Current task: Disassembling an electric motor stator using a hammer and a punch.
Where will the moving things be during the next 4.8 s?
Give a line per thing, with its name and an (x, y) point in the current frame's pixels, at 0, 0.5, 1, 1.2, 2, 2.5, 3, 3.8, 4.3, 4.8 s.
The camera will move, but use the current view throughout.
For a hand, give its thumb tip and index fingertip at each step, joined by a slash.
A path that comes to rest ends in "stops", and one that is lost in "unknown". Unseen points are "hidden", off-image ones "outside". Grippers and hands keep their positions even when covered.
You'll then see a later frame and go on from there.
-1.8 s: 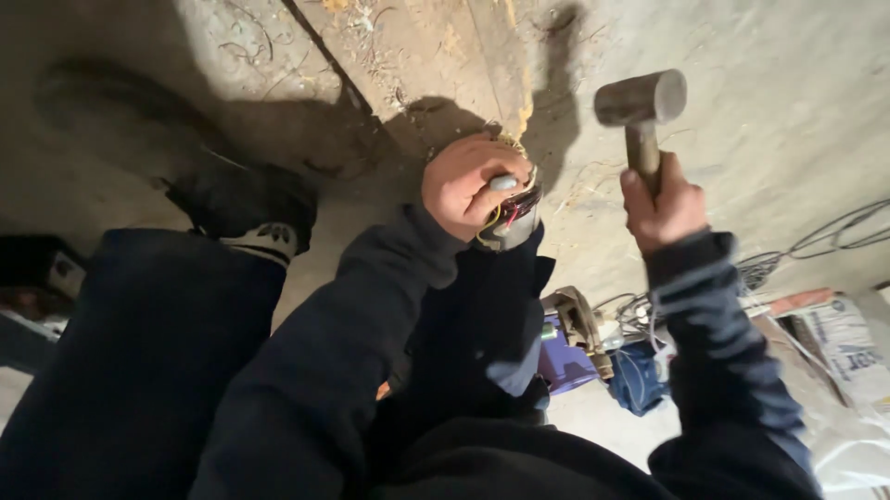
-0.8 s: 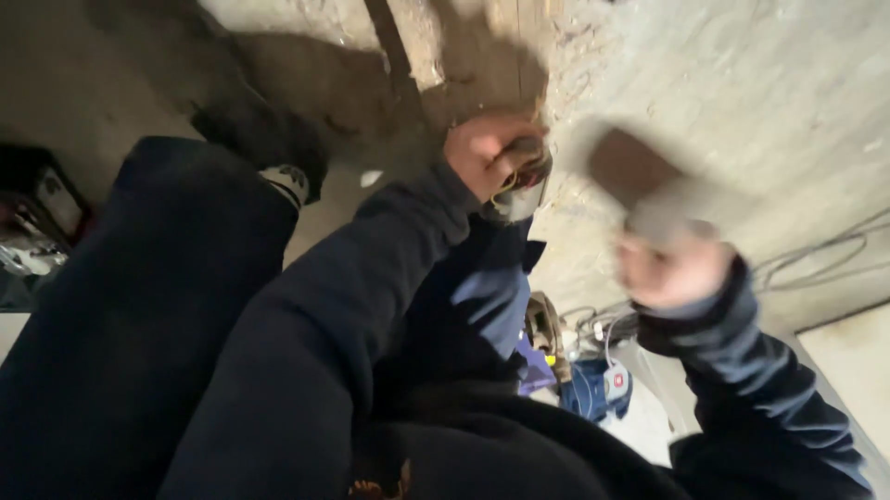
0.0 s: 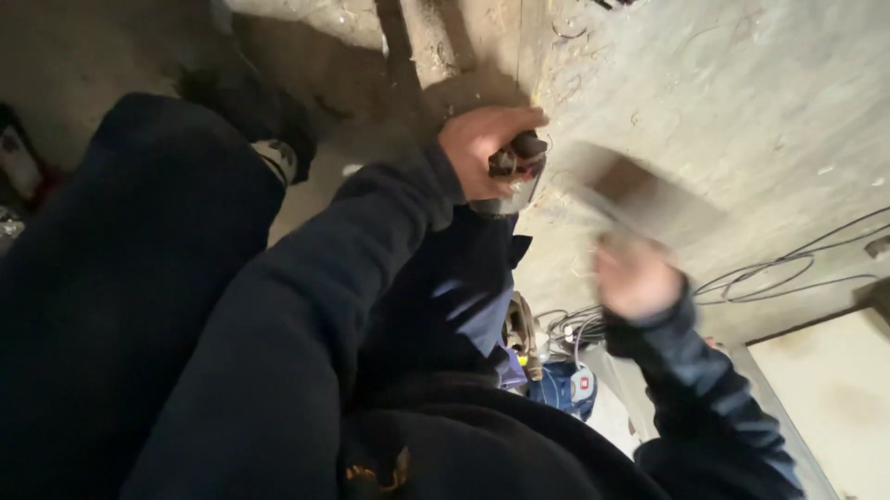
club hammer with wooden handle: (637, 206) (723, 157) (634, 125) (625, 133) (630, 136) (616, 160) (592, 162) (655, 250) (656, 126) (625, 102)
steel punch: (523, 144) (527, 143) (549, 146) (511, 4) (542, 131) (506, 135) (495, 147) (491, 130) (516, 158) (529, 110)
left hand: (511, 181)/(539, 121) (526, 156)/(542, 130) (551, 177)/(569, 148) (494, 27)/(497, 2) (531, 140)/(558, 104) (518, 136)/(514, 118) (504, 154)/(498, 137) (465, 121)/(495, 114) (524, 169)/(534, 142) (547, 127)/(547, 104)
right hand: (575, 221)/(594, 207) (676, 195)/(668, 181) (604, 148)/(595, 155) (591, 157)/(590, 161) (595, 155)/(595, 156) (593, 216)/(594, 206) (579, 210)/(582, 203) (573, 245)/(581, 225) (632, 160)/(616, 163) (598, 131)/(599, 144)

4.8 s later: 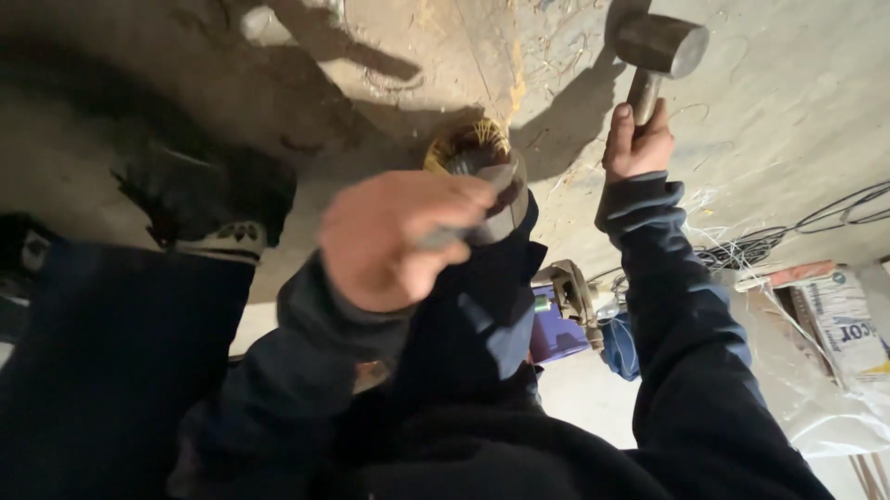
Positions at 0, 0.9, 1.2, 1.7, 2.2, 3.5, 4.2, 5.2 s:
club hammer with wooden handle: (651, 69) (612, 105) stops
steel punch: (452, 229) hidden hidden (292, 168) (359, 166) hidden hidden (425, 144)
motor stator with copper windings: (480, 178) (487, 190) (473, 172) (454, 174) (436, 171) (398, 162) (423, 148) (450, 175)
left hand: (479, 244)/(475, 215) (496, 152)/(474, 115) (302, 281)/(289, 255) (324, 186)/(316, 167) (388, 205)/(371, 166) (366, 166)/(350, 161) (353, 152)/(340, 155) (442, 165)/(449, 149)
right hand: (623, 103)/(629, 114) (473, 254)/(544, 145) (449, 227)/(547, 157) (424, 228)/(514, 145) (402, 226)/(491, 178) (380, 236)/(442, 166) (411, 210)/(465, 93) (443, 236)/(503, 142)

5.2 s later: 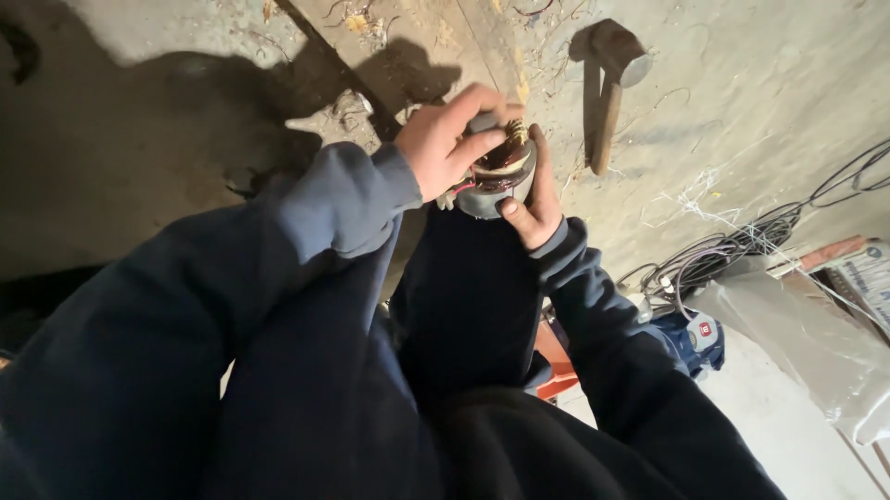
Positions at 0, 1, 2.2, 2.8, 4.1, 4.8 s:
steel punch: (481, 124) (481, 123) (460, 100) (440, 124) (482, 142) (545, 95)
motor stator with copper windings: (495, 167) (510, 162) (516, 153) (499, 151) (501, 160) (528, 153)
left hand: (498, 139)/(502, 124) (496, 134)/(514, 114) (461, 107)/(465, 94) (460, 137)/(473, 116) (491, 146)/(505, 130) (558, 113)/(550, 102)
right hand: (503, 208)/(539, 126) (533, 198)/(544, 119) (529, 209)/(552, 119) (504, 210)/(545, 103) (505, 214)/(534, 107) (514, 206)/(533, 108)

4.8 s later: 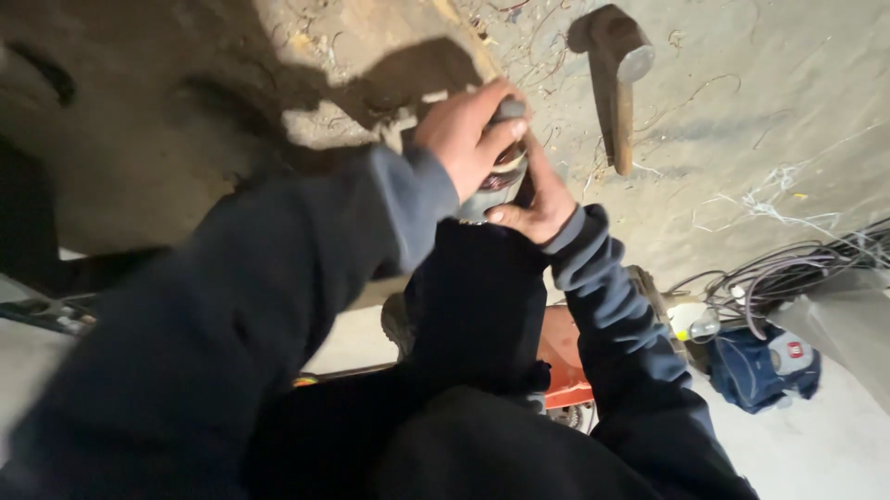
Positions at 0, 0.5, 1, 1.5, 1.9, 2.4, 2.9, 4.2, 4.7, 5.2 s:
club hammer with wooden handle: (622, 78) (622, 78) (603, 60) (559, 13) (522, 87) (627, 76) (527, 106) (601, 83) stops
steel punch: (509, 110) (481, 91) (476, 96) (470, 95) (473, 121) (473, 125) (465, 128) (422, 121) (411, 102) (420, 103)
motor stator with copper windings: (494, 169) (485, 164) (471, 184) stops
left hand: (522, 128)/(517, 116) (510, 87)/(486, 91) (502, 91)/(481, 94) (494, 96)/(472, 95) (492, 106)/(473, 91) (490, 115)/(473, 105) (486, 127)/(471, 118) (448, 124)/(445, 109) (441, 99)/(433, 92) (445, 99)/(440, 94)
right hand: (488, 220)/(514, 119) (484, 207)/(513, 101) (582, 76)/(608, 53) (574, 47)/(601, 9) (568, 116)/(572, 78) (604, 121)/(624, 94) (555, 137)/(578, 119) (598, 113)/(625, 102) (597, 110)/(625, 99) (600, 111)/(629, 106)

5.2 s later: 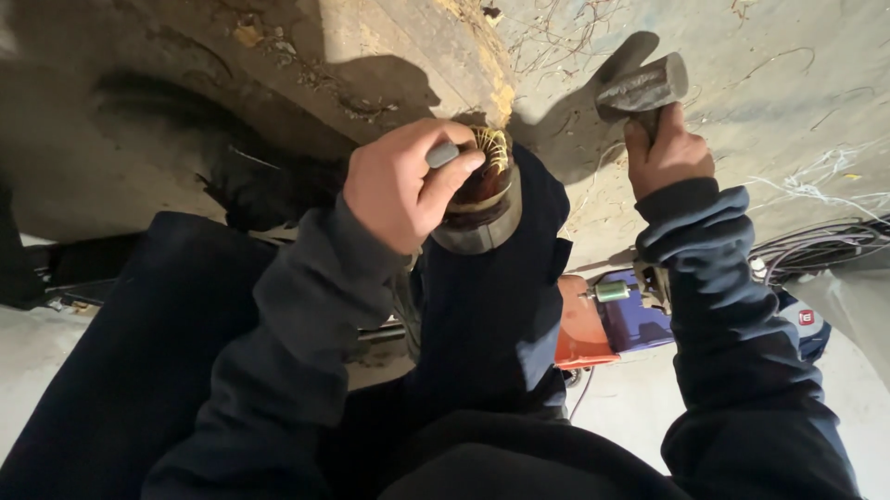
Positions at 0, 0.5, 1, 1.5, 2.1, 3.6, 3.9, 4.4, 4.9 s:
club hammer with wooden handle: (644, 97) (645, 94) (647, 93) (608, 150) (502, 225) (577, 200) (563, 204) (510, 230) (567, 210)
steel punch: (445, 154) (445, 157) (476, 170) (461, 182) hidden (460, 187) (469, 195) (461, 183) (463, 171)
left hand: (474, 154)/(467, 143) (478, 161)/(472, 146) (499, 169)/(486, 156) (486, 196)/(488, 178) (461, 184)/(472, 163) (470, 199)/(469, 176) (475, 200)/(476, 174) (476, 197)/(478, 170) (470, 191)/(476, 168)
right hand: (631, 126)/(662, 121) (633, 123)/(660, 116) (635, 122)/(660, 109) (597, 204)/(611, 182) (524, 276)/(547, 236) (585, 266)/(610, 214) (578, 272)/(580, 248) (616, 314)/(642, 275) (568, 272)/(598, 223)

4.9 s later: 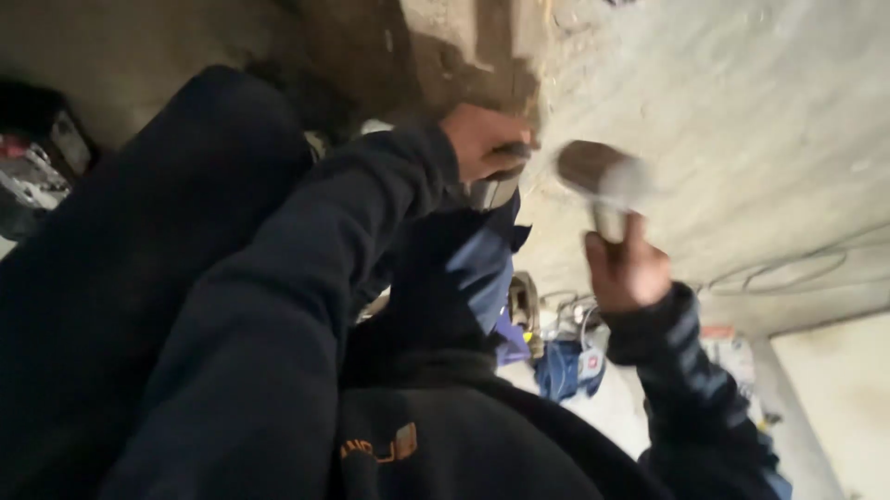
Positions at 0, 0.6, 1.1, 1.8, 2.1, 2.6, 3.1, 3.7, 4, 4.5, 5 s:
club hammer with wooden handle: (605, 189) (672, 189) (541, 177) (697, 265) (817, 263) (636, 201) (565, 158) (767, 180) (668, 123) (633, 142) (626, 154)
steel punch: (513, 150) (509, 155) (505, 152) (500, 147) (503, 157) (505, 145) (492, 138) (499, 144) (480, 99) outside hidden
left hand: (514, 167)/(524, 151) (516, 166)/(523, 155) (521, 163)/(523, 153) (518, 149)/(513, 151) (523, 159)/(510, 160) (521, 152)/(515, 150) (519, 156)/(523, 144) (524, 152)/(522, 144) (527, 190)/(522, 182) (478, 4)/(468, 5) unknown
right hand: (590, 236)/(622, 204) (620, 226)/(633, 198) (544, 225)/(563, 199) (562, 230)/(574, 208) (694, 261)/(724, 246) (563, 207)/(582, 194) (578, 232)/(590, 211) (674, 229)/(700, 194) (637, 154)/(637, 150) (612, 156)/(612, 161) (600, 168)/(607, 164)

